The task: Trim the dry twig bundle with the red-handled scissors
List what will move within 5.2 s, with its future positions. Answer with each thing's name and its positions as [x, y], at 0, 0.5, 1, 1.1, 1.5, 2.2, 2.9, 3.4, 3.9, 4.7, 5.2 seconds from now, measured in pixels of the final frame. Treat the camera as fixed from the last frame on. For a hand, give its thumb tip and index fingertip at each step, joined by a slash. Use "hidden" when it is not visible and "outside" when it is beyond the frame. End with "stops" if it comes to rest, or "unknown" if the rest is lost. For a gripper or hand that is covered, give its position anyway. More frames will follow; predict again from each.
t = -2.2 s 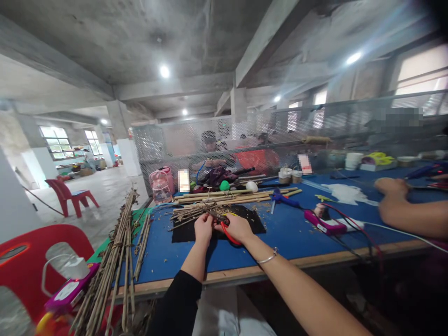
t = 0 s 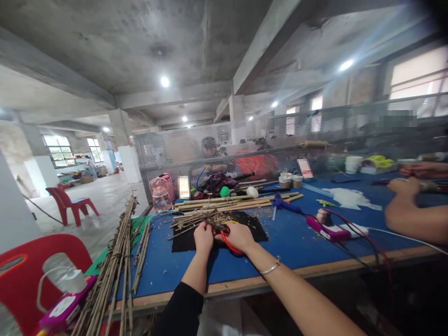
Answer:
red-handled scissors: [223, 234] [231, 227] [237, 222] [237, 223] [239, 223] [237, 223] [238, 219] [243, 217] [240, 218] stops
left hand: [210, 224]/[214, 227] [193, 220]/[192, 214] [191, 221]/[191, 222] [191, 219]/[191, 219] [191, 217]/[191, 217] [196, 219]/[196, 219] [200, 217]/[202, 215] [194, 217]/[195, 214] [187, 220]/[186, 221] [182, 218]/[183, 219] [192, 213]/[194, 211]
right hand: [217, 235]/[226, 230] [221, 226]/[232, 230] [231, 221]/[241, 225] [232, 221]/[240, 224] [233, 221]/[240, 221] [231, 222]/[240, 225] [233, 219]/[240, 220] [238, 214]/[242, 217] [235, 216]/[240, 219] stops

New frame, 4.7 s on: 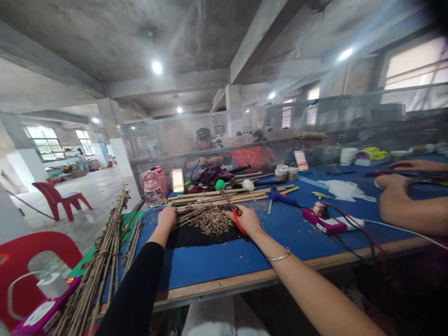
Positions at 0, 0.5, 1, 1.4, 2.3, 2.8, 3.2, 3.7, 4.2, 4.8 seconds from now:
dry twig bundle: [186, 213] [189, 209] [189, 213] [189, 212] [185, 216] [181, 220] stops
left hand: [175, 214]/[176, 214] [185, 208]/[187, 206] [181, 210]/[183, 209] [187, 215]/[187, 215] [172, 194]/[174, 192] [207, 210]/[207, 213] [211, 217]/[210, 223] [222, 232]/[227, 225] [201, 216]/[203, 209] [197, 211]/[199, 211]
right hand: [229, 212]/[234, 215] [228, 211]/[233, 212] [227, 205]/[231, 207] [228, 208]/[231, 210] [224, 213]/[228, 214] [222, 212]/[224, 209] [226, 209]/[226, 211] [225, 208]/[229, 213] [230, 206]/[231, 208] [225, 213]/[226, 212]

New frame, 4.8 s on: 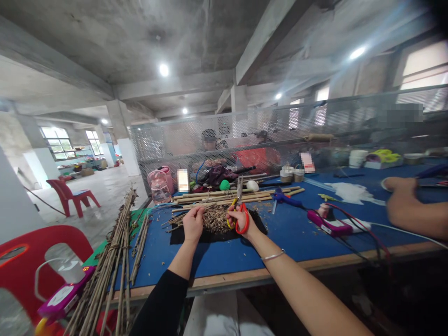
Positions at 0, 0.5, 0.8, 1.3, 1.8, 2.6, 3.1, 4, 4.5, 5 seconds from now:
red-handled scissors: [239, 210] [243, 208] [243, 207] [237, 210] [225, 223] [224, 225] stops
left hand: [203, 209]/[205, 209] [188, 210]/[189, 209] [202, 213]/[203, 210] [212, 204]/[213, 206] [213, 215]/[212, 215] [218, 219]/[217, 220] [216, 218]/[216, 218] [219, 220]/[220, 222] stops
right hand: [229, 212]/[231, 210] [234, 209]/[237, 208] [232, 209]/[235, 209] [227, 210]/[229, 214] [219, 227]/[226, 220] [217, 230]/[224, 224] stops

